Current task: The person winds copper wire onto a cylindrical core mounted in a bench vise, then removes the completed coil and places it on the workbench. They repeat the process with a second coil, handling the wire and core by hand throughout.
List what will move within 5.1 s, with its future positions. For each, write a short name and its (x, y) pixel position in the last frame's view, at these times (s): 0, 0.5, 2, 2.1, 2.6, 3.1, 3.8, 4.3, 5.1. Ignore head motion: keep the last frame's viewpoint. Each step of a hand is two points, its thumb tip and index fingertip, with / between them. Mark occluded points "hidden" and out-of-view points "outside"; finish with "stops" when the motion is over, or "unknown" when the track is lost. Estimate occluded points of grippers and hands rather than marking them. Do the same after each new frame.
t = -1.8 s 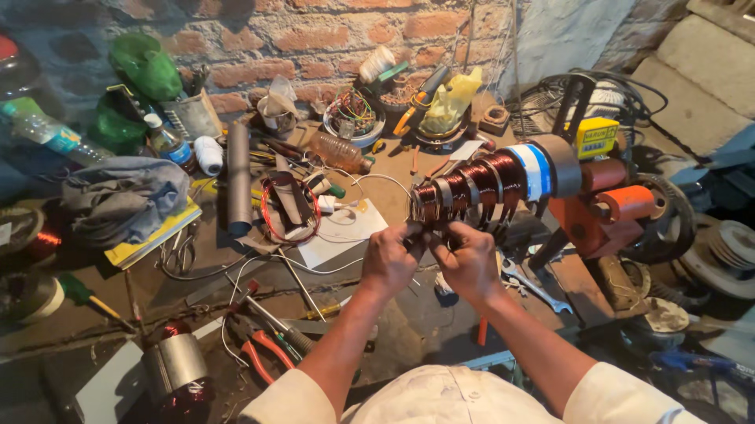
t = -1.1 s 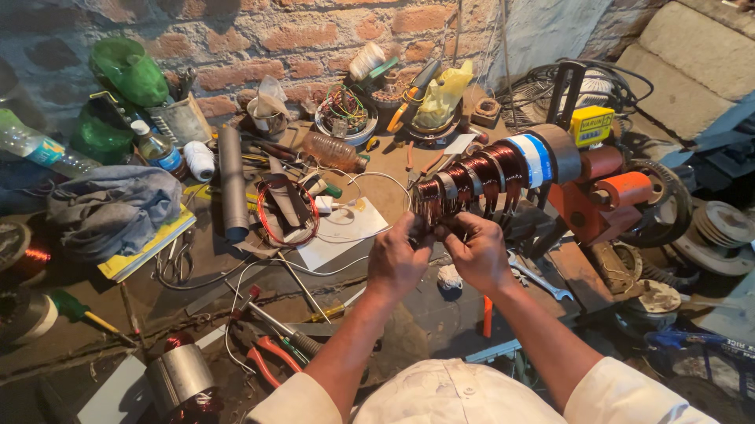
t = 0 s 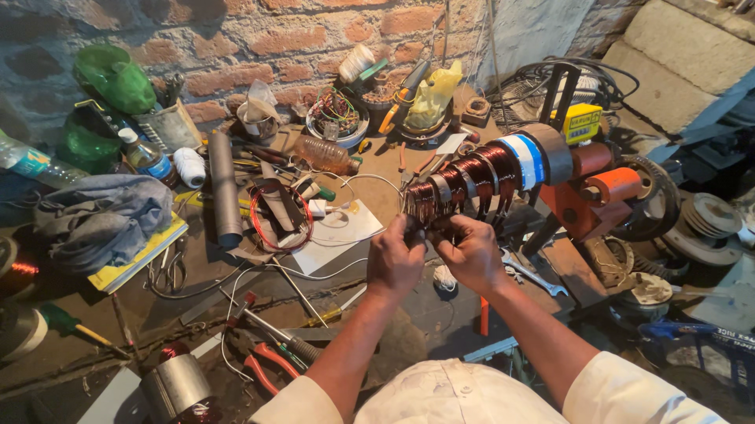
stepped cylindrical core wound with copper coils: (484, 177) (479, 174) (482, 169) (482, 168) (487, 170) (496, 171) (502, 172) (499, 174) (509, 159)
left hand: (418, 235)/(416, 226) (417, 237)/(410, 228) (419, 247)/(415, 232) (420, 258)/(419, 236) (420, 249)/(424, 237) (429, 231)/(428, 223) (441, 236)/(427, 230) (444, 246)/(439, 241) (450, 240)/(463, 228)
right hand: (438, 238)/(432, 233) (433, 235)/(435, 232) (428, 231)/(428, 229) (423, 234)/(426, 230) (436, 224)/(443, 231) (445, 227)/(443, 227) (451, 228)/(449, 230) (451, 227)/(454, 232) (500, 258)/(491, 247)

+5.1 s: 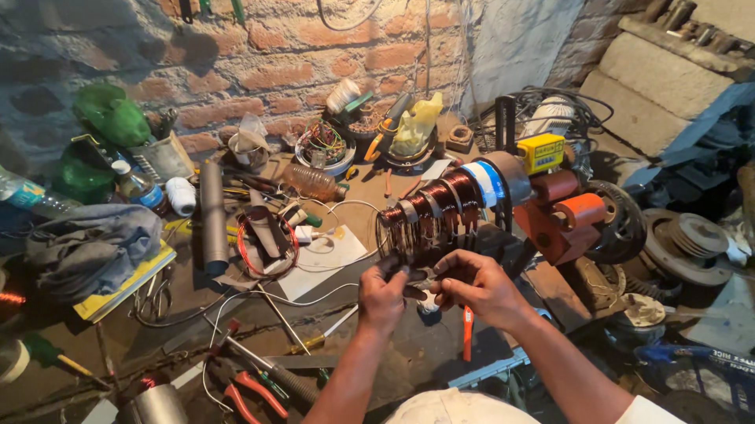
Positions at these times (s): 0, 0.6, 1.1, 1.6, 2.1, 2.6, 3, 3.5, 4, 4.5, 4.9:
stepped cylindrical core wound with copper coils: (451, 203) (443, 203) (434, 200) (435, 203) (440, 202) (443, 202) (448, 202) (458, 203) (461, 204) stops
left hand: (407, 268)/(418, 258) (404, 287)/(411, 263) (404, 275)/(407, 260) (399, 277)/(404, 260) (396, 268)/(404, 258) (394, 272)/(403, 262) (399, 278)/(412, 276) (409, 294)/(417, 263) (397, 266)/(393, 257) (406, 271)/(399, 272) (406, 268)/(399, 262)
right hand: (445, 281)/(439, 272) (451, 256)/(421, 244) (447, 294)/(418, 247) (429, 300)/(414, 253) (423, 287)/(419, 279) (405, 267)/(410, 256) (395, 265)/(399, 271) (413, 263)/(410, 262) (419, 264)/(416, 260) (427, 263)/(426, 266) (430, 263)/(423, 262)

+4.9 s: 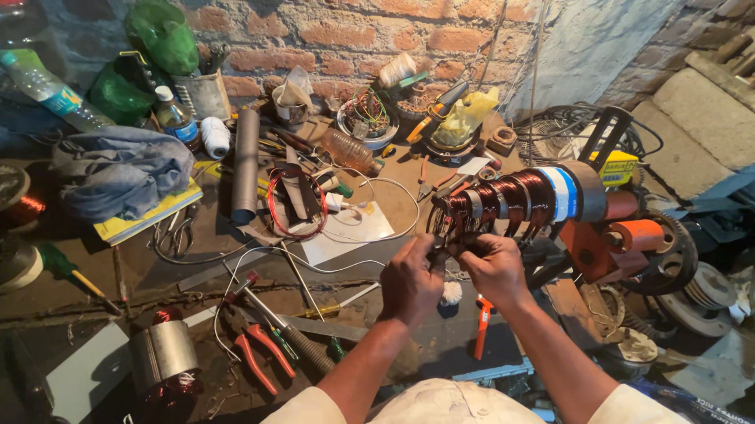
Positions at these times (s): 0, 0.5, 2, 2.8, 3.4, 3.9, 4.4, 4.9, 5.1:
left hand: (440, 251)/(434, 243) (446, 249)/(441, 245) (431, 262)/(434, 262) (443, 248)/(441, 243) (436, 259)/(433, 257) (429, 253)/(429, 250) (435, 251)/(440, 253) stops
right hand: (460, 252)/(452, 250) (465, 252)/(457, 253) (453, 272)/(443, 253) (493, 264)/(497, 253) (450, 274)/(449, 247) (455, 259)/(453, 244) (457, 267)/(456, 276) (452, 277)/(444, 277) (456, 275)/(448, 274)

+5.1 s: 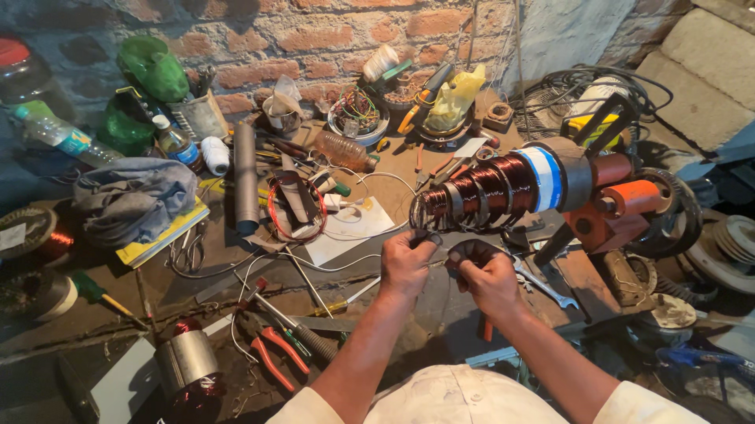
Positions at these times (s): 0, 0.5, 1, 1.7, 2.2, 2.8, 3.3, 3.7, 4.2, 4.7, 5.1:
left hand: (435, 239)/(440, 240) (437, 238)/(439, 240) (426, 242)/(429, 240) (427, 238)/(428, 238) (429, 249)/(422, 248) (427, 243)/(428, 245) (428, 242)/(426, 242) (414, 231)/(411, 235) (430, 246)/(433, 249) (424, 238)/(429, 238) (426, 238)/(428, 238)
right hand: (459, 260)/(451, 260) (459, 257)/(452, 254) (442, 260)/(442, 259) (439, 246)/(435, 239) (438, 244)/(439, 241) (443, 247)/(443, 243) (442, 243)/(440, 238) (462, 230)/(465, 223) (445, 242)/(444, 236) (440, 244)/(434, 233) (443, 236)/(445, 225)

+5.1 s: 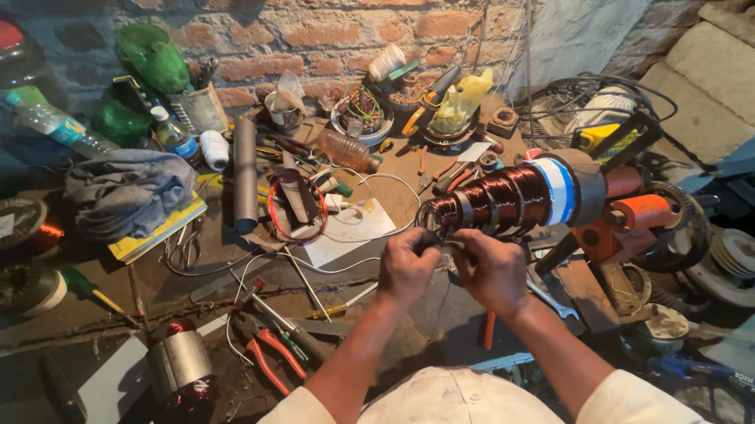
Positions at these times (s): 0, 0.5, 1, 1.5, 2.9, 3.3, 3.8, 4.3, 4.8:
stepped cylindrical core wound with copper coils: (512, 198) (511, 196) (511, 197) (513, 201) (568, 205) (568, 205) (568, 205) (577, 198) (563, 197)
left hand: (435, 249)/(436, 248) (437, 243)/(438, 244) (438, 281)/(443, 274) (440, 247)/(439, 243) outside outside outside (702, 195)/(713, 146) (684, 176)/(693, 158)
right hand: (454, 247)/(457, 236) (460, 244)/(460, 240) (453, 269)/(452, 284) (462, 331)/(449, 324) outside outside outside outside outside

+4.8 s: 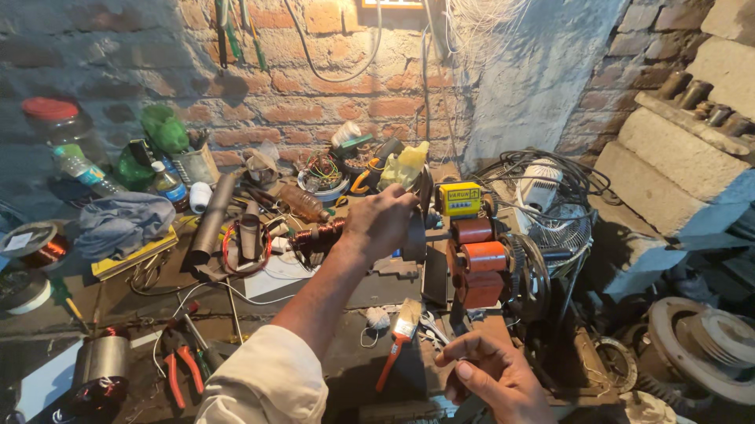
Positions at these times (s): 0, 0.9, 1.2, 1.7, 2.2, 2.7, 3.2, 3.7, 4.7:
stepped cylindrical core wound with copper coils: (360, 233) (359, 231) (356, 227) (358, 230) (355, 225) (354, 226) (352, 229) (342, 223) (349, 215)
left hand: (404, 215)/(414, 203) (403, 199)/(408, 187) (394, 199)/(401, 191) (387, 202)/(408, 194) (393, 205)/(394, 188) (383, 197)/(400, 171) (407, 196)/(401, 191) (392, 187)/(392, 173) (310, 233)/(303, 220)
right hand: (465, 366)/(450, 356) (453, 300)/(445, 292) (446, 267)/(442, 257) (424, 225)/(426, 206) (409, 217)/(409, 187) (406, 212)/(407, 189) (413, 212)/(411, 198) (409, 218)/(407, 201) (411, 255)/(405, 254)

